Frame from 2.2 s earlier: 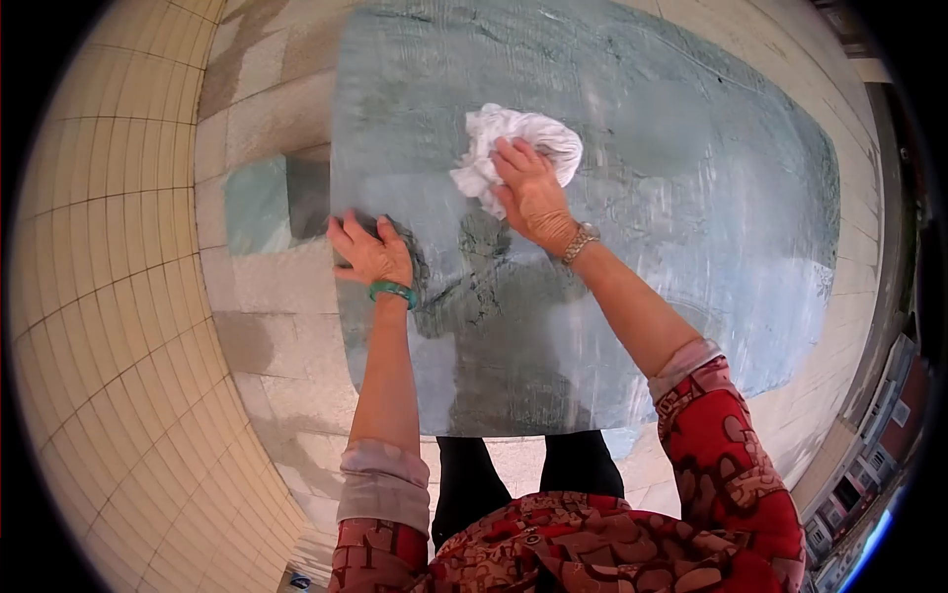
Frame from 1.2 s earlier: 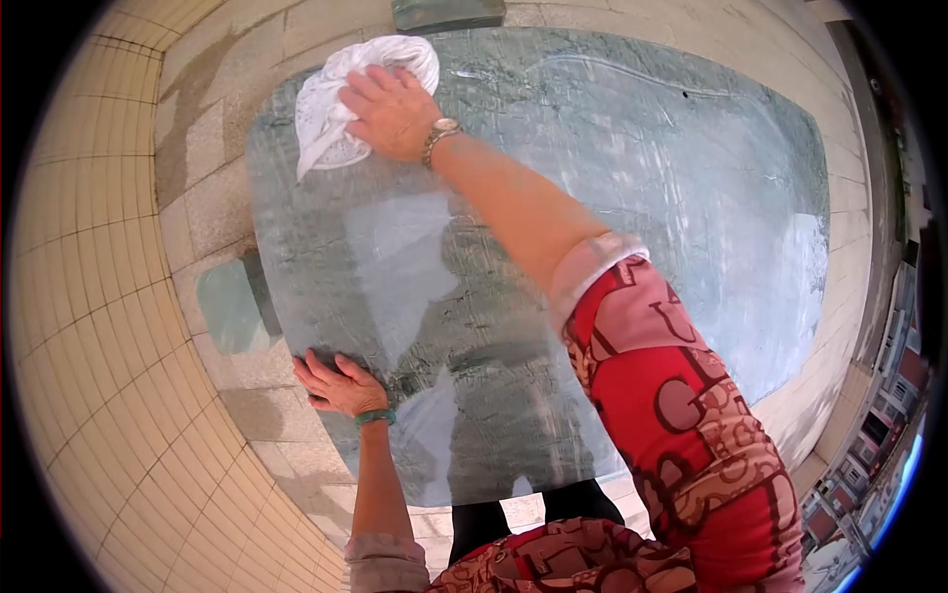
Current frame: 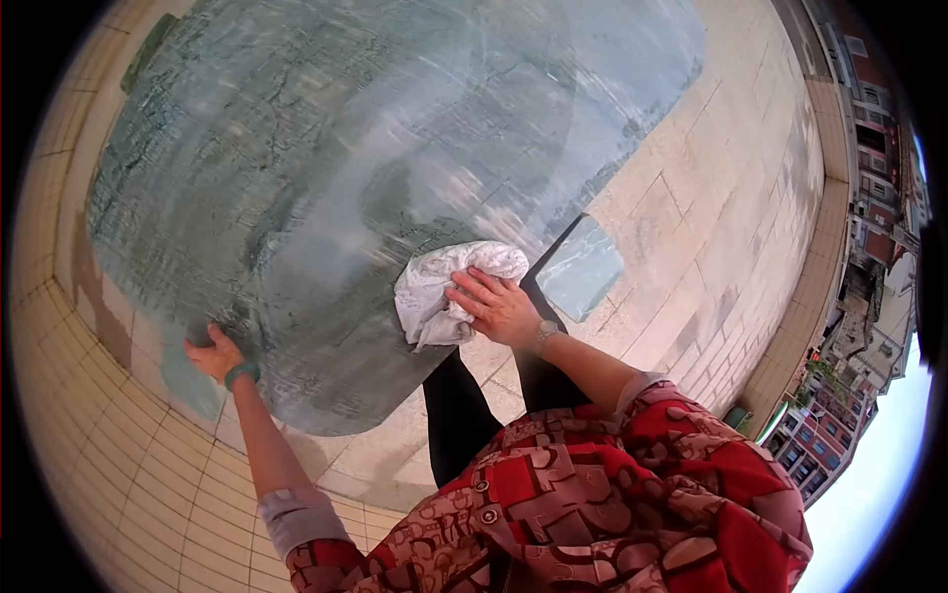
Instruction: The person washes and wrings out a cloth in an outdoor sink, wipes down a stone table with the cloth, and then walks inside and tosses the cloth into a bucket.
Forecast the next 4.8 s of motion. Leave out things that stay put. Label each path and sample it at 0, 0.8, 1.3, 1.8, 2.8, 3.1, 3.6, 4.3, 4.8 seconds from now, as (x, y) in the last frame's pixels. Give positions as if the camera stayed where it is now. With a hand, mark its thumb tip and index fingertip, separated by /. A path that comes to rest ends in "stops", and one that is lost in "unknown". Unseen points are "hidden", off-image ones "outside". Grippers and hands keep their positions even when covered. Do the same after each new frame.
white cloth: (452, 289) (468, 56) (286, 101) outside (486, 38) (411, 146) (655, 9) (663, 49) (666, 79)
left hand: (209, 322)/(186, 336) (324, 198)/(287, 212) (325, 193)/(286, 208) (323, 198)/(286, 214) (323, 195)/(286, 209) (323, 198)/(286, 210) outside outside outside
right hand: (478, 321)/(454, 287) (474, 85)/(454, 48) (303, 139)/(278, 114) outside (464, 87)/(470, 51) (440, 174)/(411, 150) (631, 21)/(636, 6) (677, 23)/(681, 11) (659, 93)/(660, 69)

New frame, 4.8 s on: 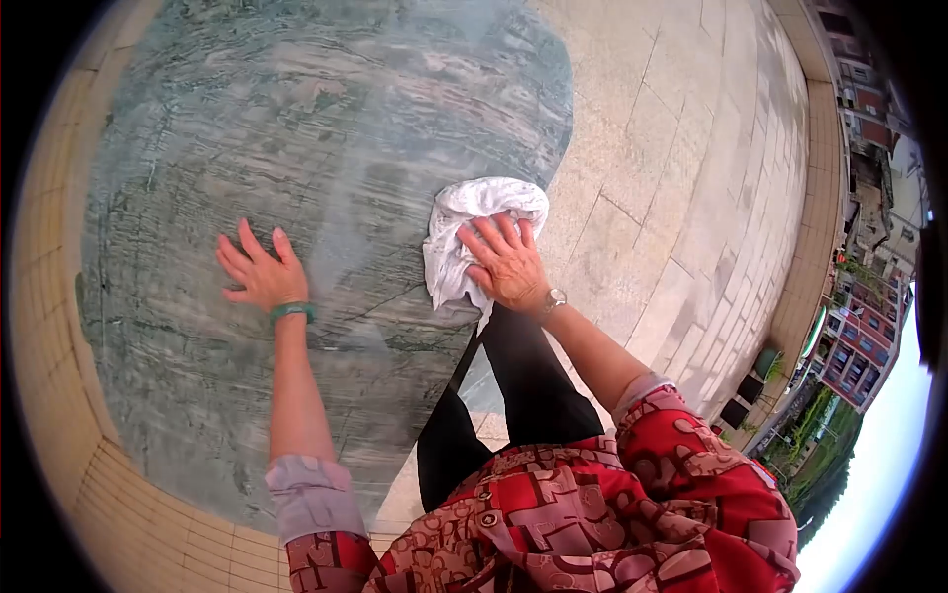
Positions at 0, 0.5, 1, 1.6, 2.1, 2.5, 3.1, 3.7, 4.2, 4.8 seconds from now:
white cloth: (481, 237) (464, 9) (455, 14) outside (270, 36) outside outside (152, 98) (114, 219) (156, 22)
left hand: (276, 230)/(241, 220) (287, 160)/(247, 197) (288, 160)/(245, 196) (288, 161)/(243, 195) (287, 120)/(261, 168) (289, 108)/(267, 160) (287, 115)/(263, 164) (282, 118)/(263, 173) (278, 118)/(261, 172) (275, 113)/(255, 163)
right hand: (472, 270)/(465, 230) (459, 53)/(447, 20) (465, 46)/(434, 22) outside (294, 42)/(257, 52) outside outside/(243, 9) (194, 97)/(164, 118) (125, 229)/(112, 250) (193, 12)/(164, 33)

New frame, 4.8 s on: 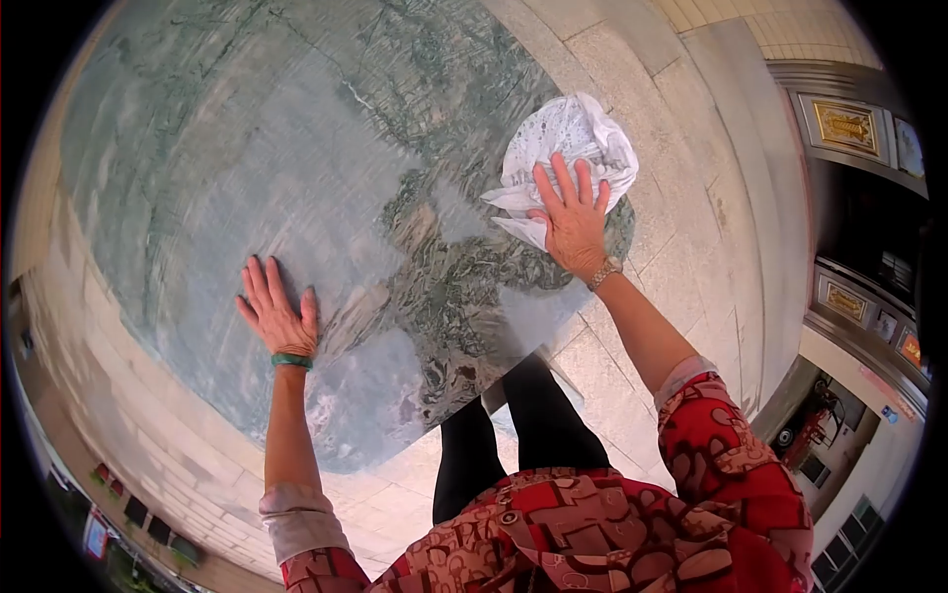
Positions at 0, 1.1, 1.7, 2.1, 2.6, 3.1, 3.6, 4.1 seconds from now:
white cloth: (567, 166) (472, 345) (619, 249) (621, 159) (681, 162) (578, 90) outside outside
left hand: (310, 288)/(271, 258) (359, 345)/(320, 327) (454, 285)/(410, 257) (535, 247)/(492, 211) (507, 261)/(481, 217) (533, 257)/(492, 207) (513, 186)/(462, 181) (480, 163)/(443, 205)
right hand: (534, 212)/(536, 171) (476, 365)/(458, 341) (599, 271)/(617, 238) (622, 147)/(609, 134) (710, 141)/(674, 136) (597, 129)/(583, 85) (423, 18)/outside outside

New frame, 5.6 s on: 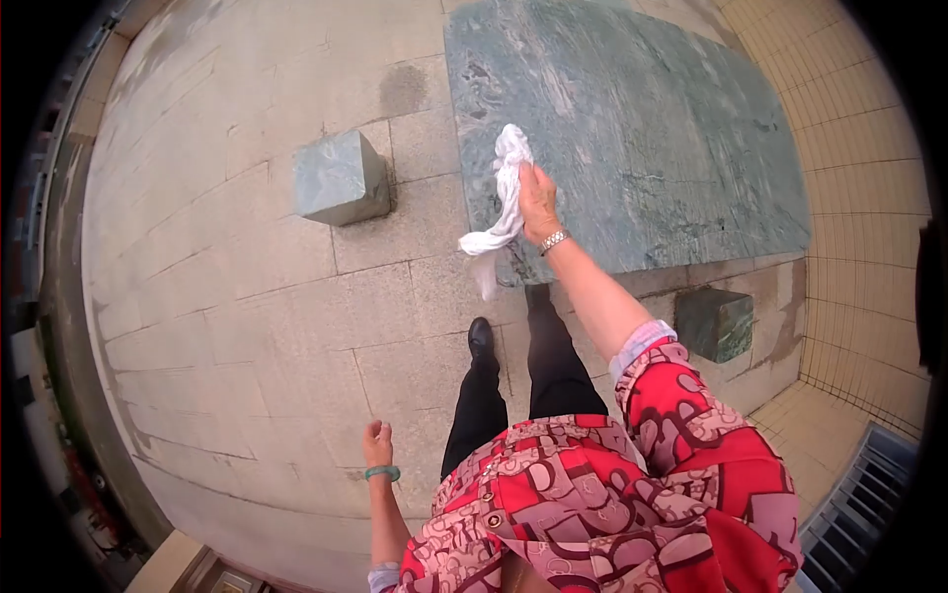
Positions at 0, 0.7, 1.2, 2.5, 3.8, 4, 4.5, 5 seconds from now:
white cloth: (505, 200) (465, 88) (470, 73) (386, 14) (201, 185) (202, 197) (147, 283) (118, 280)
left hand: (391, 423)/(384, 420) (370, 341)/(369, 343) (322, 344)/(324, 350) (288, 176)/(293, 185) (205, 203)/(200, 211) (188, 218)/(189, 233) (137, 301)/(141, 301) (118, 289)/(119, 291)
right hand: (519, 172)/(511, 179) (461, 112)/(468, 87) (464, 103)/(473, 76) (370, 24)/(377, 34) (196, 177)/(204, 188) (209, 177)/(214, 180) (148, 252)/(152, 253) (124, 276)/(130, 283)

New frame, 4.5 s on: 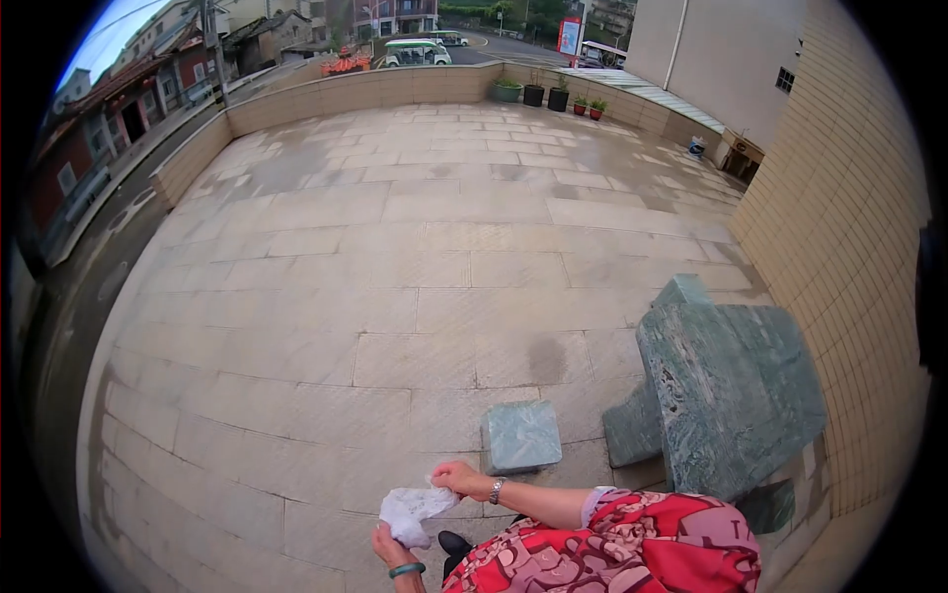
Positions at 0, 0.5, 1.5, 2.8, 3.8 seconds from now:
white cloth: (415, 510) (371, 493) (503, 455) (505, 454) (498, 451)
left hand: (382, 522)/(388, 522) (406, 512)/(395, 512) (202, 509)/(616, 477) outside (273, 566)/(568, 579)
right hand: (434, 481)/(431, 483) (374, 491)/(373, 498) (519, 432)/(510, 430) (517, 433)/(507, 430) (504, 433)/(497, 432)

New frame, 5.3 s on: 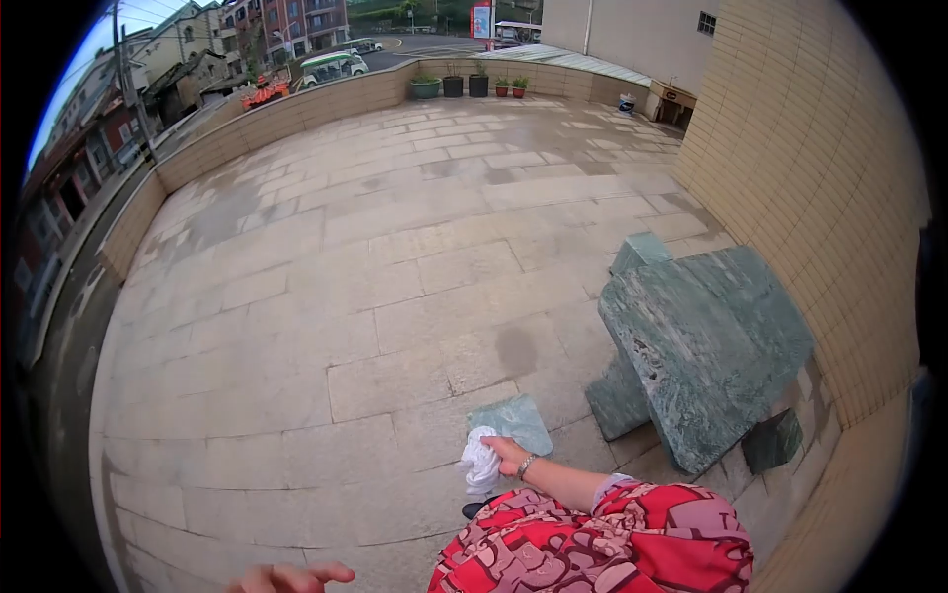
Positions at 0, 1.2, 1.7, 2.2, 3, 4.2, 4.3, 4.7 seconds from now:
white cloth: hidden (346, 494) (218, 501) (157, 426) (115, 360) (102, 320) (99, 318) (92, 312)

